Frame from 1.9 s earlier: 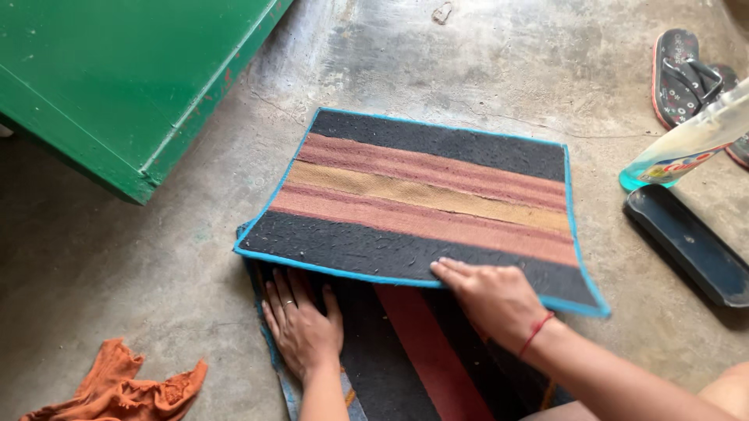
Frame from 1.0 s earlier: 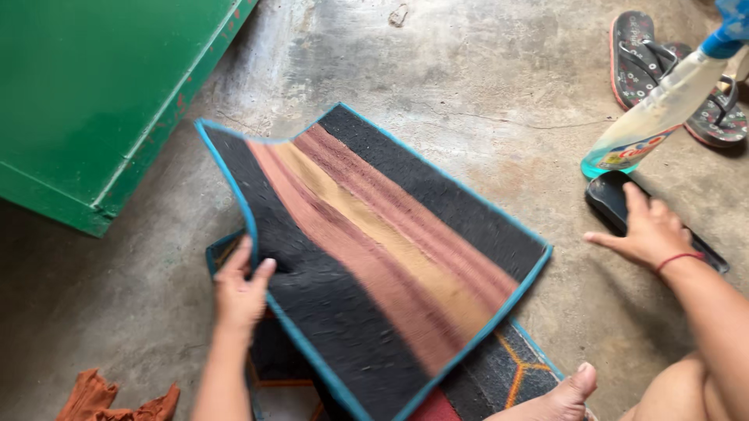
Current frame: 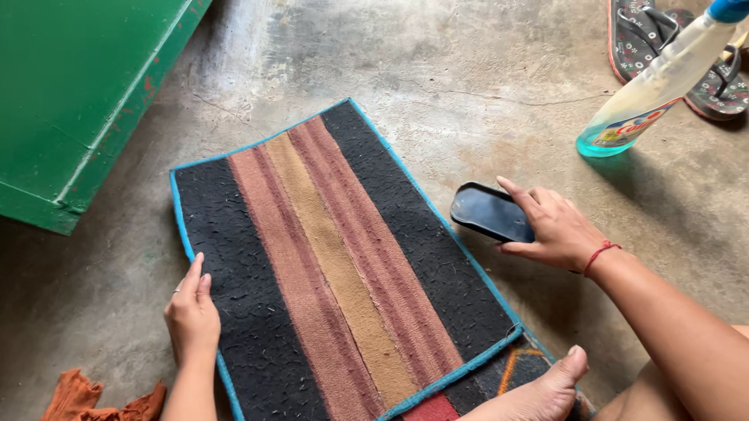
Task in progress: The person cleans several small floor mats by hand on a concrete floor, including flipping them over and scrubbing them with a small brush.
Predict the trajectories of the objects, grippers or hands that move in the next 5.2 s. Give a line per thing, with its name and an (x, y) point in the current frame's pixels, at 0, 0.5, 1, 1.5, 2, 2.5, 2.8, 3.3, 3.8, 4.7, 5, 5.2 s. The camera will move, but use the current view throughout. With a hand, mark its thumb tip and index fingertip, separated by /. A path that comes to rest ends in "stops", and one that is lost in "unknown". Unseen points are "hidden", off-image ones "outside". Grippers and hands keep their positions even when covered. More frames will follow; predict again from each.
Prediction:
black scrub brush: (521, 225) (497, 274) (412, 191) (479, 261) (449, 225) (417, 177) (445, 232) (415, 194) (462, 279) (418, 234) (399, 196) (448, 267)
left hand: (207, 273)/(201, 251) (357, 268)/(322, 242) (351, 263)/(321, 238) stops
right hand: (501, 250)/(499, 177) (507, 308)/(455, 265) (413, 232)/(387, 211) (498, 307)/(452, 290) (460, 264)/(423, 245) (416, 214)/(388, 194) (463, 270)/(420, 252) (419, 229)/(389, 213) (479, 321)/(432, 303) (417, 266)/(386, 241) (389, 226)/(362, 198) (451, 304)/(413, 284)

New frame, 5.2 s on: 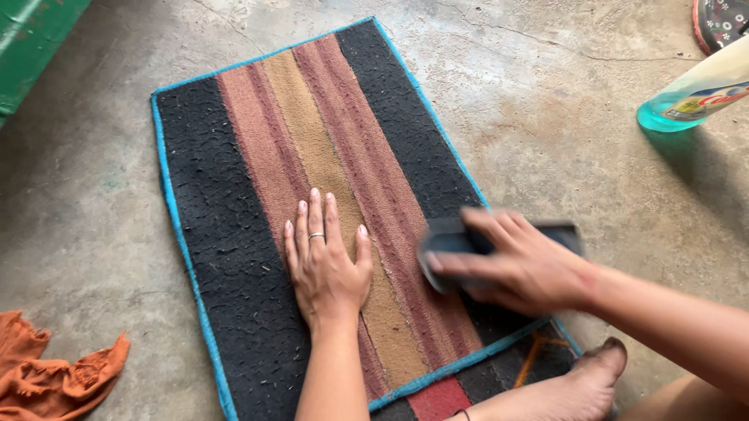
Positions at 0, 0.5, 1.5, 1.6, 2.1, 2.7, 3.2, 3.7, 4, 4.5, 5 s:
black scrub brush: (501, 254) (442, 134) (474, 196) (506, 248) (444, 145) (470, 225) (506, 279) (425, 151) (479, 284) (422, 177) (458, 265)
right hand: (473, 289)/(434, 262) (409, 170)/(379, 142) (455, 237)/(421, 216) (485, 288)/(449, 268) (418, 186)/(391, 162) (464, 268)/(426, 255) (493, 319)/(447, 305) (395, 191)/(366, 164) (469, 327)/(423, 314) (393, 221)/(362, 194) (442, 304)/(405, 289)

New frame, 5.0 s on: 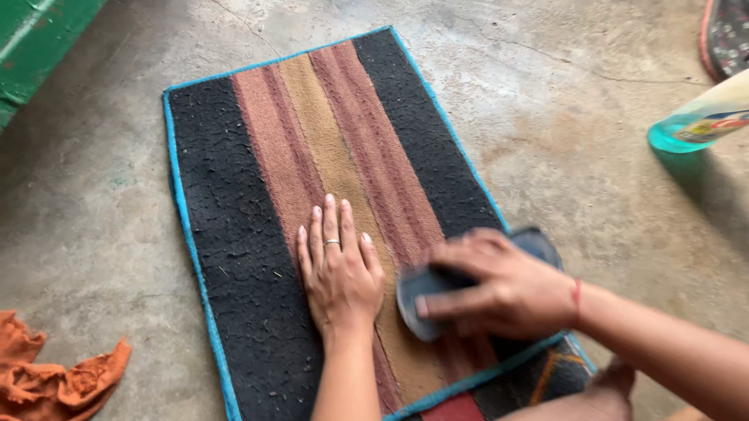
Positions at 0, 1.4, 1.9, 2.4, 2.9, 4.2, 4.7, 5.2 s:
black scrub brush: (479, 282) (502, 298) (437, 162) (462, 233) (467, 248) (438, 164) (489, 264) (441, 174)
left hand: (361, 234)/(340, 200) (364, 233)/(343, 197) (361, 229)/(325, 195) (344, 227)/(297, 202) stops
right hand: (460, 322)/(424, 305) (475, 337)/(441, 298) (394, 195)/(380, 143) (435, 275)/(405, 236) (434, 293)/(409, 240) (410, 206)/(390, 155) (461, 310)/(430, 264) (398, 204)/(383, 156)

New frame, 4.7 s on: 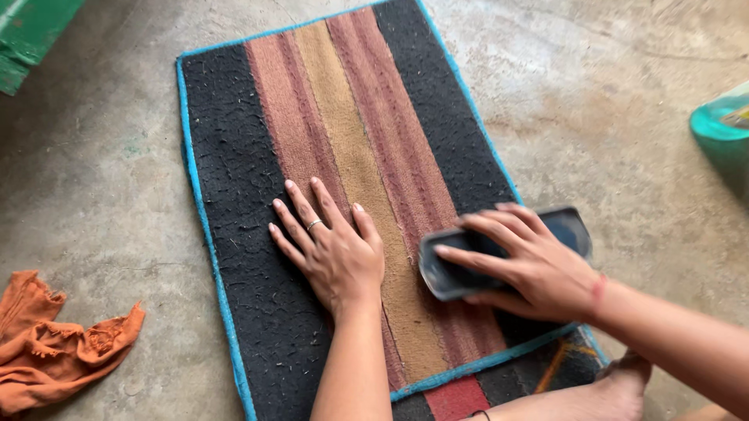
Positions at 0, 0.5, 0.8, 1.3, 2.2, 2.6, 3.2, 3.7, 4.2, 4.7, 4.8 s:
black scrub brush: (504, 253) (459, 155) (507, 240) (471, 154) (518, 251) (487, 168) (538, 253) (575, 268) (576, 269) (576, 267) (597, 238)
right hand: (472, 298)/(442, 250) (411, 185)/(398, 133) (465, 280)/(434, 235) (430, 194)/(410, 146) (481, 289)/(451, 242) (461, 214)/(429, 181) (530, 292)/(492, 272) (581, 300)/(530, 286) (578, 306)/(531, 282) (578, 307)/(525, 285) (588, 284)/(535, 256)

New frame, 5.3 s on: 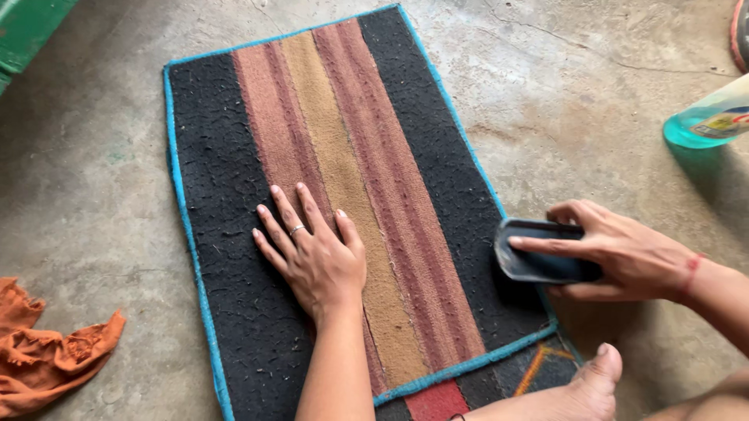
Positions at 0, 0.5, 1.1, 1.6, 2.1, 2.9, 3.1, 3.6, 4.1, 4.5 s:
black scrub brush: (573, 255) (567, 261) (571, 242) (567, 260) (550, 282) (468, 240) (440, 180) (458, 227) (437, 164) (460, 218)
right hand: (557, 301)/(505, 253) (545, 303)/(493, 254) (544, 282)/(497, 229) (543, 299)/(491, 247) (539, 310)/(478, 259) (450, 283)/(413, 264) (415, 217)/(386, 175) (433, 269)/(402, 227) (411, 207)/(387, 157) (440, 259)/(410, 203)

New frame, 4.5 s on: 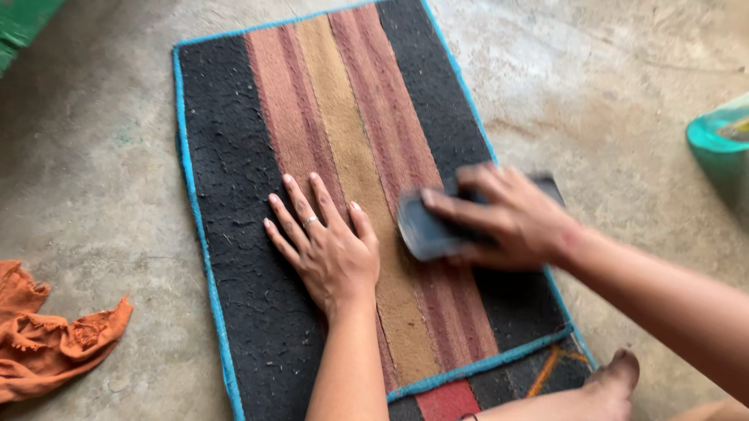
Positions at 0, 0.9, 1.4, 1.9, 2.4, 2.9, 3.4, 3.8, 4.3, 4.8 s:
black scrub brush: (480, 216) (471, 179) (446, 131) (470, 200) (437, 81) (466, 207) (422, 90) (449, 177) (436, 103) (483, 215)
left hand: (351, 205)/(309, 174) (365, 186)/(353, 142) (360, 158)/(326, 115) (359, 152)/(328, 112) (361, 150)/(330, 111) (353, 152)/(328, 112) (352, 151)/(328, 112) (347, 153)/(328, 114) (349, 153)/(331, 115) (353, 157)/(336, 121)
right hand: (456, 257)/(430, 199) (433, 213)/(418, 162) (409, 173)/(388, 125) (441, 231)/(414, 189) (395, 118)/(382, 68) (419, 237)/(401, 185) (380, 127)/(367, 77) (403, 207)/(392, 154) (391, 136)/(383, 81) (437, 249)/(426, 195)

